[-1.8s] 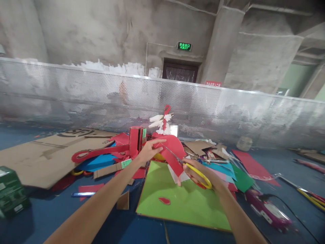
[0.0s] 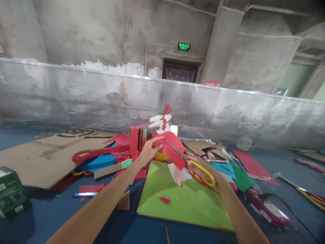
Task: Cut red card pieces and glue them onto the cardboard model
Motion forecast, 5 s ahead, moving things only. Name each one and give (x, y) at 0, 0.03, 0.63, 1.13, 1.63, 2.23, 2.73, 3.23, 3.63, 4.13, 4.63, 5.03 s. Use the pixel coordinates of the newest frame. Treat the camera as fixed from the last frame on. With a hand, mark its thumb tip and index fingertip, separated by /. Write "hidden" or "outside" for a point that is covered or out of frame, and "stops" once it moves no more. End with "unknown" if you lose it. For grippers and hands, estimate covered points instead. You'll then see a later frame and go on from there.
red card sheet: (171, 146) (170, 146) (172, 142) (165, 151) (163, 153) (158, 160) (155, 171) (146, 177) stops
scissors with yellow and red handles: (193, 166) (194, 165) (203, 151) (196, 154) (195, 157) (201, 153) (191, 159) (197, 175) (204, 175) (191, 176) (187, 176) (187, 176)
left hand: (164, 145)/(165, 138) (163, 144)/(164, 137) (171, 154)/(169, 139) (162, 168)/(167, 157) (163, 160)/(164, 157) (165, 159)/(162, 160) (156, 177)/(157, 175) (160, 161)/(157, 166) (156, 154)/(155, 156) (160, 154)/(158, 157) stops
right hand: (185, 161)/(187, 167) (186, 159)/(187, 166) (193, 150)/(197, 148) (190, 156)/(190, 149) (189, 155)/(188, 150) (192, 150)/(195, 147) (182, 160)/(184, 154) (194, 182)/(191, 174) (204, 186)/(197, 180) (188, 183)/(186, 180) (181, 182)/(182, 183) (180, 183)/(180, 182)

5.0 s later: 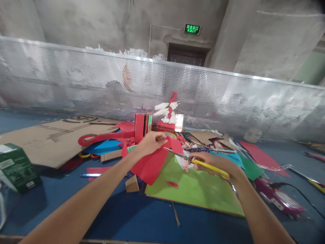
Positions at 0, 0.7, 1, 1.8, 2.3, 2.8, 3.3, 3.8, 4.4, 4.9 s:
scissors with yellow and red handles: (196, 161) (195, 162) (194, 161) (193, 163) (191, 162) (189, 162) (189, 162) (190, 163) (194, 168) (198, 175)
left hand: (168, 140)/(166, 144) (167, 141)/(165, 144) (167, 141)/(165, 144) (167, 141)/(164, 145) (165, 140)/(164, 144) (165, 140)/(163, 144) (165, 140)/(164, 144) (166, 140)/(164, 144) (163, 138)/(161, 142) (157, 146)/(153, 147)
right hand: (189, 167)/(188, 167) (188, 167)/(188, 168) (188, 167)/(188, 168) (187, 167)/(188, 169) (186, 168)/(188, 169) (185, 166)/(184, 168) (183, 165)/(183, 167) (186, 164)/(185, 169) (189, 172)/(190, 171) (201, 178)/(194, 171)

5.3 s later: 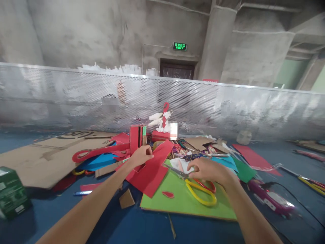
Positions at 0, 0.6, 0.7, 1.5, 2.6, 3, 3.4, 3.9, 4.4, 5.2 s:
red card sheet: (151, 169) (144, 145) (146, 143) (149, 166) (137, 162) (135, 166) (137, 167) (136, 169) (140, 170) (139, 175)
left hand: (153, 156)/(151, 155) (144, 133)/(143, 133) (146, 134)/(144, 135) (161, 150)/(158, 149) (145, 161)/(148, 152) (143, 162)/(145, 155) (148, 164)/(147, 159) (149, 167)/(149, 162) (158, 169)/(158, 163) (159, 173)/(161, 167)
right hand: (191, 176)/(188, 173) (177, 160)/(176, 161) (176, 160)/(173, 159) (170, 140)/(180, 128) (167, 153)/(168, 155) (167, 160)/(171, 163) (167, 162)/(169, 163) (170, 171)/(169, 162) (192, 173)/(186, 161) (175, 176)/(171, 178)

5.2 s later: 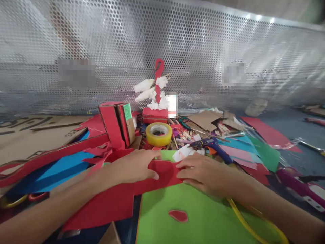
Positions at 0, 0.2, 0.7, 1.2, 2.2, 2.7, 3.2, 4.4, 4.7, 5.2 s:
red card sheet: (127, 188) (124, 178) (122, 179) (121, 178) (124, 173) (129, 176) (129, 181) (117, 181) stops
left hand: (159, 178)/(160, 163) (155, 178)/(164, 169) (148, 198)/(166, 187) (145, 192)/(165, 185) (150, 186)/(171, 181) unknown
right hand: (183, 181)/(177, 182) (185, 180)/(178, 182) (190, 176)/(180, 174) (188, 178)/(184, 177) (195, 177)/(185, 179) (195, 176)/(186, 179) (195, 176)/(186, 180) (188, 182)/(185, 179) (186, 180)/(187, 179) (191, 180)/(191, 183)

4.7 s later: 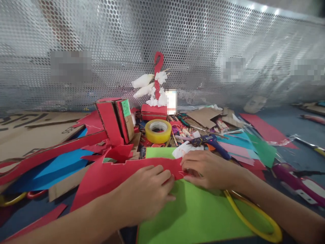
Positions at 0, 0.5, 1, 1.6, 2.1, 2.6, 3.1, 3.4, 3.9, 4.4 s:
pink pen: hidden hidden hidden hidden (201, 175) (192, 149) (191, 152) stops
left hand: (174, 200)/(172, 187) (176, 201)/(173, 188) (181, 207)/(177, 181) (186, 211)/(178, 181) (180, 212)/(176, 180) (184, 210)/(180, 180) (182, 207)/(181, 179) (182, 207)/(181, 180) (182, 208)/(181, 180) (183, 210)/(180, 180)
right hand: (186, 176)/(187, 175) (190, 176)/(190, 179) (194, 164)/(184, 155) (197, 167)/(191, 170) (203, 173)/(197, 177) (185, 149)/(185, 159) (187, 152)/(189, 161) stops

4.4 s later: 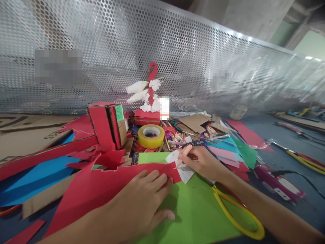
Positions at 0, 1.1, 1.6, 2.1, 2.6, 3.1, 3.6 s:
pink pen: (184, 156) (181, 158) (182, 158) (178, 162) (179, 161) (175, 162) (172, 163)
left hand: (175, 215)/(172, 185) (176, 215)/(172, 184) (179, 219)/(173, 184) (183, 224)/(171, 184) (186, 230)/(170, 188) (188, 236)/(170, 190) (188, 235)/(171, 189)
right hand: (179, 156)/(179, 165) (178, 158)/(176, 168) (177, 160)/(174, 166) (175, 165)/(170, 170) (174, 163)/(169, 170) (170, 165)/(165, 171) (168, 164)/(162, 171)

